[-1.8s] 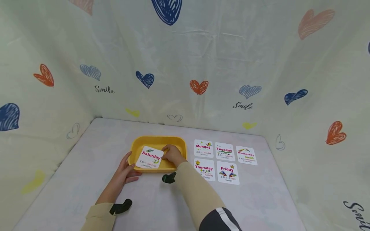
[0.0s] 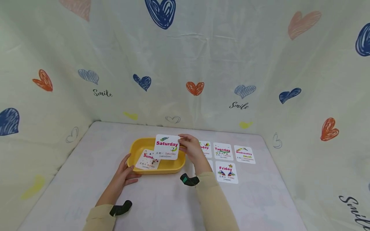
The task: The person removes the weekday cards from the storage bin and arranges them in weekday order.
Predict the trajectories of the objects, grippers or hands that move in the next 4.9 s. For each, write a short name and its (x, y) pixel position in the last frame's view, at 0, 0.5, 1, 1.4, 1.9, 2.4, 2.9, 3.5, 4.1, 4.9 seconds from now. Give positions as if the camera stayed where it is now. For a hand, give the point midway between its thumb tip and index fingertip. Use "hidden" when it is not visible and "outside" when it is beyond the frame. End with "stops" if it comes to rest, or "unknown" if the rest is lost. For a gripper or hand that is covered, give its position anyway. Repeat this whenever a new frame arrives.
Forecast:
Saturday card: (166, 147) (186, 152) (200, 159) (210, 167) (223, 174) (233, 178) (243, 179) (249, 177) stops
right hand: (176, 138) (195, 143) (211, 150) (220, 157) (232, 165) (239, 168) (246, 171) (254, 170) stops

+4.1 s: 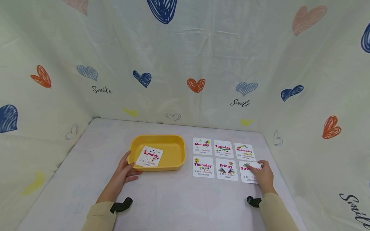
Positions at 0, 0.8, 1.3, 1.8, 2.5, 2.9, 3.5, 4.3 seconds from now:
right hand: (254, 167) (253, 167) (255, 167) (241, 159) (212, 150) (192, 149) (167, 153) (156, 155)

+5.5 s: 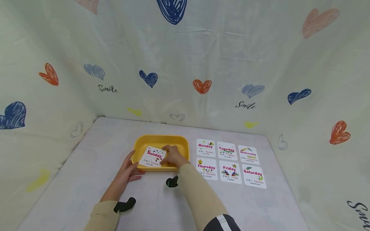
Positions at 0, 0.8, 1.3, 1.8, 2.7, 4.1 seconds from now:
Sunday card: (153, 157) (152, 157) (153, 156) (154, 156) (162, 146) (193, 160)
right hand: (158, 156) (159, 156) (161, 156) (162, 154) (170, 140) (200, 152)

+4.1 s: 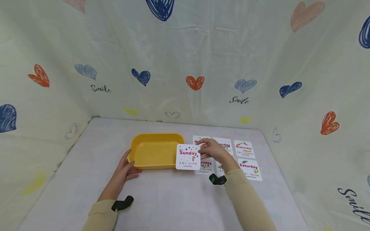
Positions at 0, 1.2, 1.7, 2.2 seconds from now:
Sunday card: (188, 157) (200, 187) (203, 190) (205, 190)
right hand: (196, 149) (207, 178) (210, 181) (211, 181)

